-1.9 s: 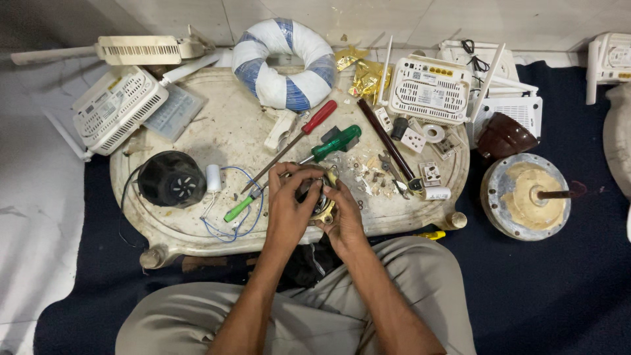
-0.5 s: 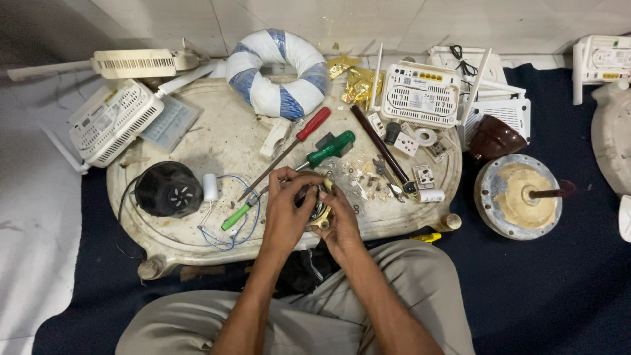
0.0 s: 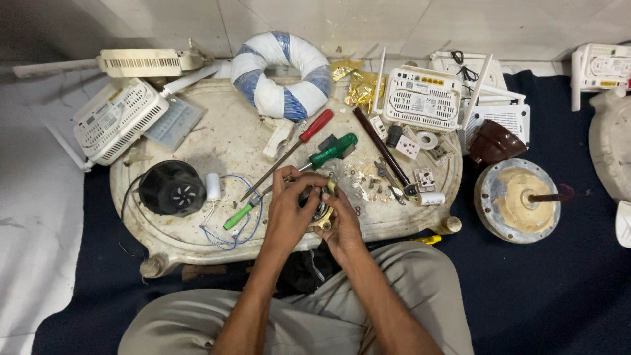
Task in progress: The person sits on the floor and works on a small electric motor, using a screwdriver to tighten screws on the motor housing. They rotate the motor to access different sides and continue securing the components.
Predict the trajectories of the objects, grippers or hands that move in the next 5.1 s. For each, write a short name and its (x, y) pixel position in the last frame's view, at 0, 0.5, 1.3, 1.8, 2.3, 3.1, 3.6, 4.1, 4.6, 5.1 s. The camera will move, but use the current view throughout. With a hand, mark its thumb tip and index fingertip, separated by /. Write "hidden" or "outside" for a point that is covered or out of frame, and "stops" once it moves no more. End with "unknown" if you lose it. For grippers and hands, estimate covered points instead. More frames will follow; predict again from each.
left hand: (318, 192)/(322, 179) (321, 187)/(312, 181) (321, 187)/(311, 181) (318, 188)/(310, 180) (320, 185)/(311, 181) (319, 188)/(312, 179) (320, 190)/(313, 181) (289, 175)/(287, 175) (279, 175)/(285, 181) (279, 177)/(285, 183)

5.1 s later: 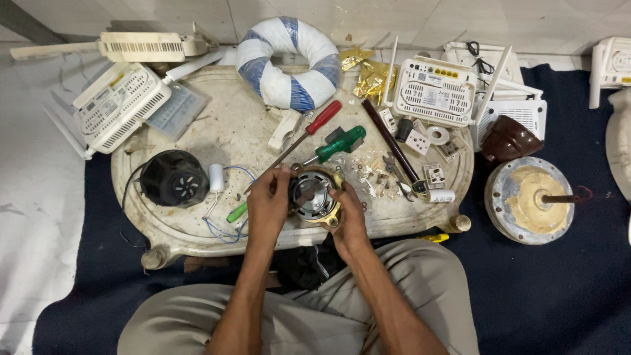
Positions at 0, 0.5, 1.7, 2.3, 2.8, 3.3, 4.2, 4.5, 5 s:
left hand: (286, 170)/(291, 177) (271, 172)/(281, 172) (332, 188)/(322, 179) (332, 190)/(329, 180) (335, 186)/(326, 179) (333, 185)/(325, 178) (332, 188)/(326, 180) stops
right hand: (334, 191)/(332, 177) (333, 188)/(335, 180) (336, 199)/(333, 192) stops

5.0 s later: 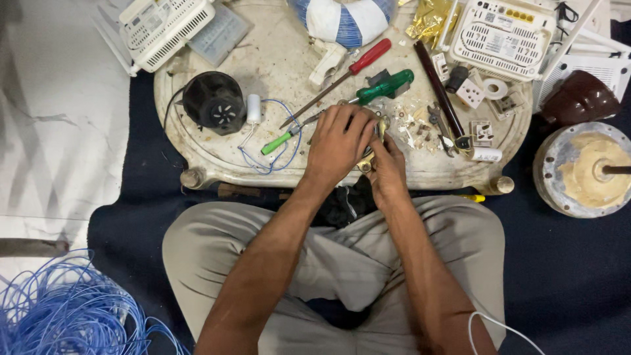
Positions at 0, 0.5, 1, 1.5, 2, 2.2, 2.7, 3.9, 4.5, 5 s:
small round electric motor: (360, 139) (362, 136) (365, 132) (362, 128) (361, 130) (364, 127) (367, 128) (359, 131) stops
left hand: (372, 126)/(368, 117) (376, 121)/(372, 110) (373, 114)/(371, 102) (369, 111)/(367, 97) (380, 126)/(373, 99) (385, 144)/(373, 100) (386, 151)/(376, 103) (377, 154)/(372, 107) (374, 147)/(362, 100) (376, 145)/(363, 100)
right hand: (374, 137)/(370, 129) (372, 134)/(370, 124) (372, 132)/(374, 121) (367, 133)/(373, 123) (378, 135)/(382, 129) (409, 134)/(408, 128) (455, 128)/(466, 114) (425, 123)/(424, 101) (400, 140)/(430, 113) (424, 141)/(459, 124)

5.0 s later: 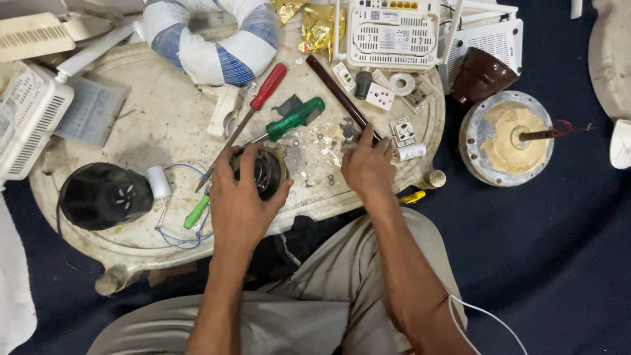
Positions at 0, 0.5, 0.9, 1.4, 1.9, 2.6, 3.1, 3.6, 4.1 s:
dark brown metal pipe: (344, 99) (316, 81) stops
small metal pliers: (351, 134) (360, 146) (351, 145) (351, 145) (351, 145) (351, 145) (351, 145) (351, 145) hidden
white square socket: (380, 97) (380, 97) (380, 97) (357, 111) (360, 114) (360, 113) (360, 115) (357, 105) (341, 116)
small black cylindrical part: (363, 85) (363, 85) (363, 85) (363, 85) (373, 95) (377, 110) (363, 103) (362, 94) (360, 93)
right hand: (346, 151)/(374, 125) (325, 161)/(338, 131) (369, 115)/(385, 82) (347, 127)/(359, 107) (348, 114)/(380, 100) (354, 123)/(391, 101) (360, 135)/(364, 106) (377, 109)/(377, 98) (330, 111)/(332, 93)

